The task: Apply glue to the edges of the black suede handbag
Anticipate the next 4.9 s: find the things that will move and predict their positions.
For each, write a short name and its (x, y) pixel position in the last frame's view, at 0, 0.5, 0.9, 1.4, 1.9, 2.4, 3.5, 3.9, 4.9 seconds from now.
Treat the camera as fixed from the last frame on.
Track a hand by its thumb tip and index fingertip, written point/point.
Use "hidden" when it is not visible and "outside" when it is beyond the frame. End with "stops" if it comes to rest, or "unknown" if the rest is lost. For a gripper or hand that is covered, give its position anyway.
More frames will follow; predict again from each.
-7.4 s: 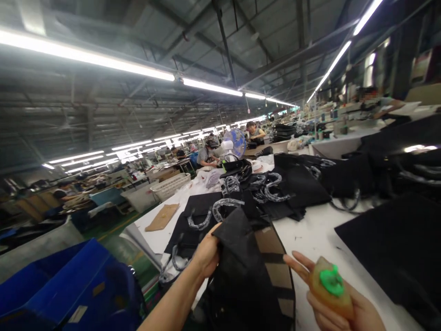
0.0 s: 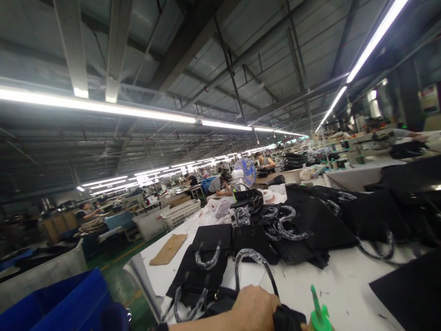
black suede handbag: (231, 311) outside outside outside outside outside outside outside outside
left hand: outside/(272, 321) (279, 315)/(286, 308) outside outside outside outside stops

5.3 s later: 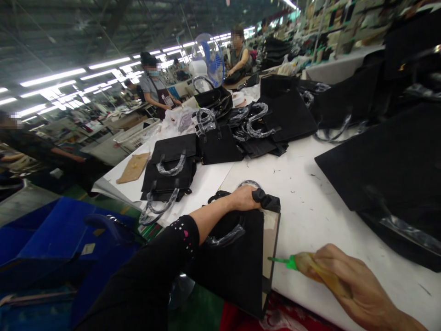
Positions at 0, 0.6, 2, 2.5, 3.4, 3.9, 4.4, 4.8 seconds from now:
black suede handbag: (234, 256) (234, 253) (235, 254) (235, 254) (249, 224) (247, 233) (246, 235) (246, 236)
glue bottle with green nozzle: (319, 272) (322, 275) (328, 299) (320, 299) (322, 247) (327, 248) (328, 254) (324, 251)
left hand: (262, 207)/(256, 205) (264, 208)/(257, 206) (263, 210)/(259, 204) (263, 210)/(260, 204) (269, 186)/(267, 184) (265, 191)/(267, 193) (264, 189)/(264, 193) (263, 190)/(264, 194)
right hand: (325, 269)/(318, 274) (330, 276)/(319, 275) (331, 299)/(319, 299) (325, 294)/(322, 307) (328, 246)/(320, 247) (329, 247)/(326, 251) (325, 248)/(332, 261) (324, 245)/(334, 258)

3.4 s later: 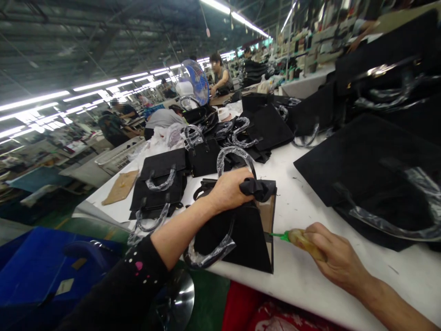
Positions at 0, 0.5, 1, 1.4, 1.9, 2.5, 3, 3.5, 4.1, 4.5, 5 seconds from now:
black suede handbag: (238, 230) (237, 239) (236, 241) (235, 242) (236, 242) (235, 242) (236, 242) (235, 243) (238, 236) (239, 243) (235, 251)
glue bottle with green nozzle: (305, 243) (309, 243) (310, 248) (307, 246) (309, 245) (309, 253) (312, 254) (309, 268) (312, 268) (313, 249) (314, 249)
left hand: (252, 191)/(250, 190) (250, 196)/(252, 198) (249, 195)/(249, 199) (248, 196)/(249, 200) (249, 197)/(249, 200) (247, 197)/(248, 201) (245, 199)/(249, 204) (245, 200)/(248, 205) (242, 203)/(244, 210) (235, 228)/(241, 228) (230, 248)/(236, 246)
right hand: (310, 242)/(303, 244) (311, 242)/(308, 246) (307, 243)/(314, 254) (306, 240)/(316, 252) (308, 241)/(317, 253) (308, 253)/(308, 260) (312, 255)/(310, 261) (313, 265)/(313, 274) (315, 266)/(314, 275) (314, 246)/(310, 249) (313, 248)/(313, 256)

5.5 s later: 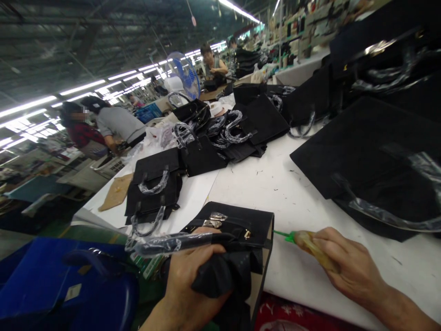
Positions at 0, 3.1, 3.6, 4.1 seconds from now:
glue bottle with green nozzle: (314, 248) hidden (313, 259) (318, 270)
left hand: (221, 265)/(229, 262) (242, 278)/(237, 279) (226, 277)/(228, 278) (226, 279)/(229, 280)

